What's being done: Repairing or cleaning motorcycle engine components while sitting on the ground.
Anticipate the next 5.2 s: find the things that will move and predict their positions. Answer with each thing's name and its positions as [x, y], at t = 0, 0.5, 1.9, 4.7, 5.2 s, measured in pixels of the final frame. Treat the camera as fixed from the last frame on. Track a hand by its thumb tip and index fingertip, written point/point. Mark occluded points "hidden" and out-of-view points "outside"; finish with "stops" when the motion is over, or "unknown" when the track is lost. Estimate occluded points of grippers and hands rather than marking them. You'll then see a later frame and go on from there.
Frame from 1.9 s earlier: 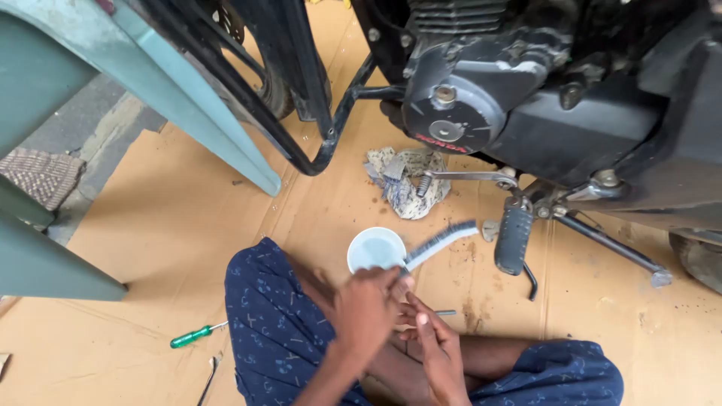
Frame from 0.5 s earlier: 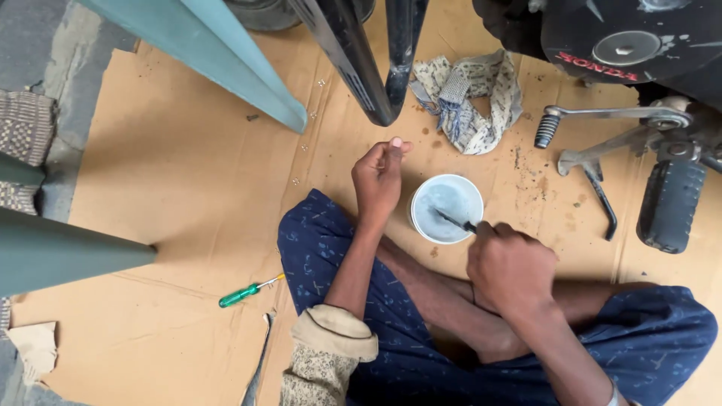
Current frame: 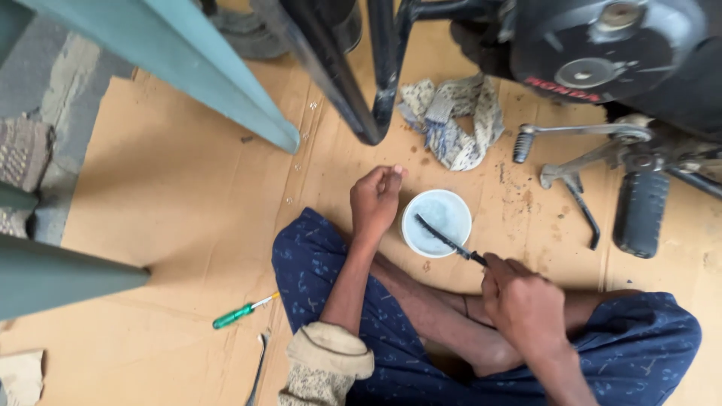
long narrow cleaning brush with black handle: [458, 248] [477, 245] [503, 254] hidden hidden
right hand: [490, 274]/[488, 258] [508, 278]/[504, 264] [537, 292]/[514, 279] unknown

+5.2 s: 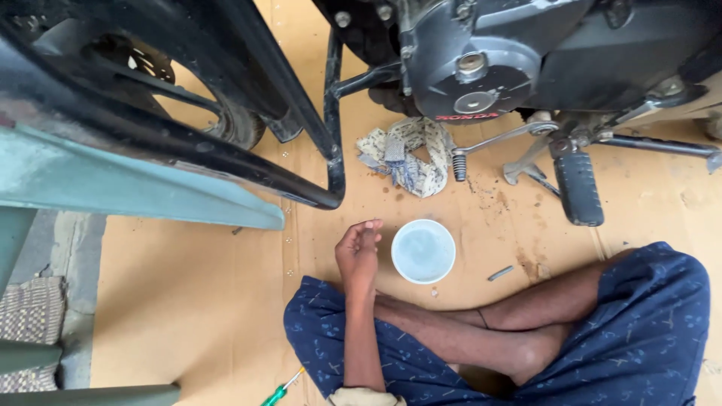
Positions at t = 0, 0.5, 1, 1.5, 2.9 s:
long narrow cleaning brush with black handle: hidden hidden [576, 22] outside [425, 27]
left hand: [369, 225]/[376, 223] [370, 224]/[377, 221] [370, 224]/[377, 221] [372, 221]/[379, 218] [386, 226]/[380, 224]

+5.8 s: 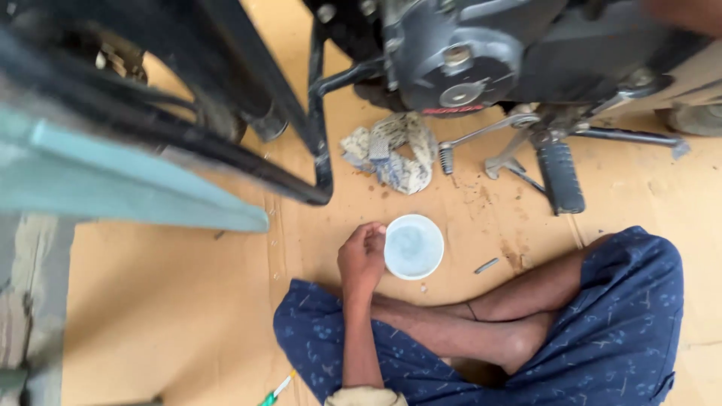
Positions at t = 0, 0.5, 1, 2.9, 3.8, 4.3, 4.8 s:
long narrow cleaning brush with black handle: hidden hidden hidden [593, 53] [377, 49] [351, 24] [370, 32]
left hand: [383, 230]/[381, 225] [370, 230]/[362, 222] [374, 229]/[368, 217] [381, 233]/[373, 228] [374, 230]/[370, 226] [381, 231]/[375, 225] [390, 232]/[383, 229]

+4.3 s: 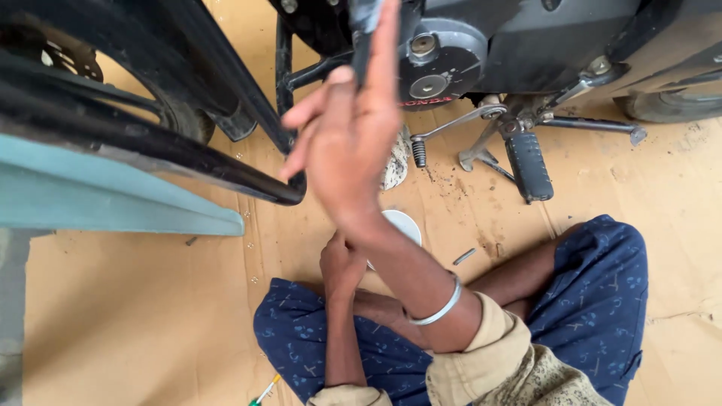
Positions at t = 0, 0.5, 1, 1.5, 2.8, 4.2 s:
long narrow cleaning brush with black handle: [364, 17] [383, 27] [369, 43] [380, 126] [406, 254] [430, 263]
right hand: [338, 74]/[391, 2] [363, 56]/outside [346, 86]/[398, 12] [396, 205]/[395, 136] [416, 269]/[413, 252] [458, 288]/[448, 273]

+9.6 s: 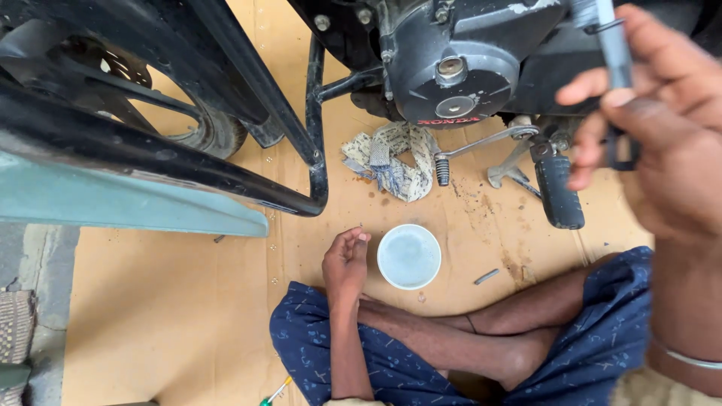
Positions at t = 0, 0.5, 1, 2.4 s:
long narrow cleaning brush with black handle: [606, 23] [500, 12] [408, 12] [424, 32]
right hand: [619, 95]/[617, 6] [480, 77]/outside [355, 81]/[428, 15] [376, 75]/[447, 17]

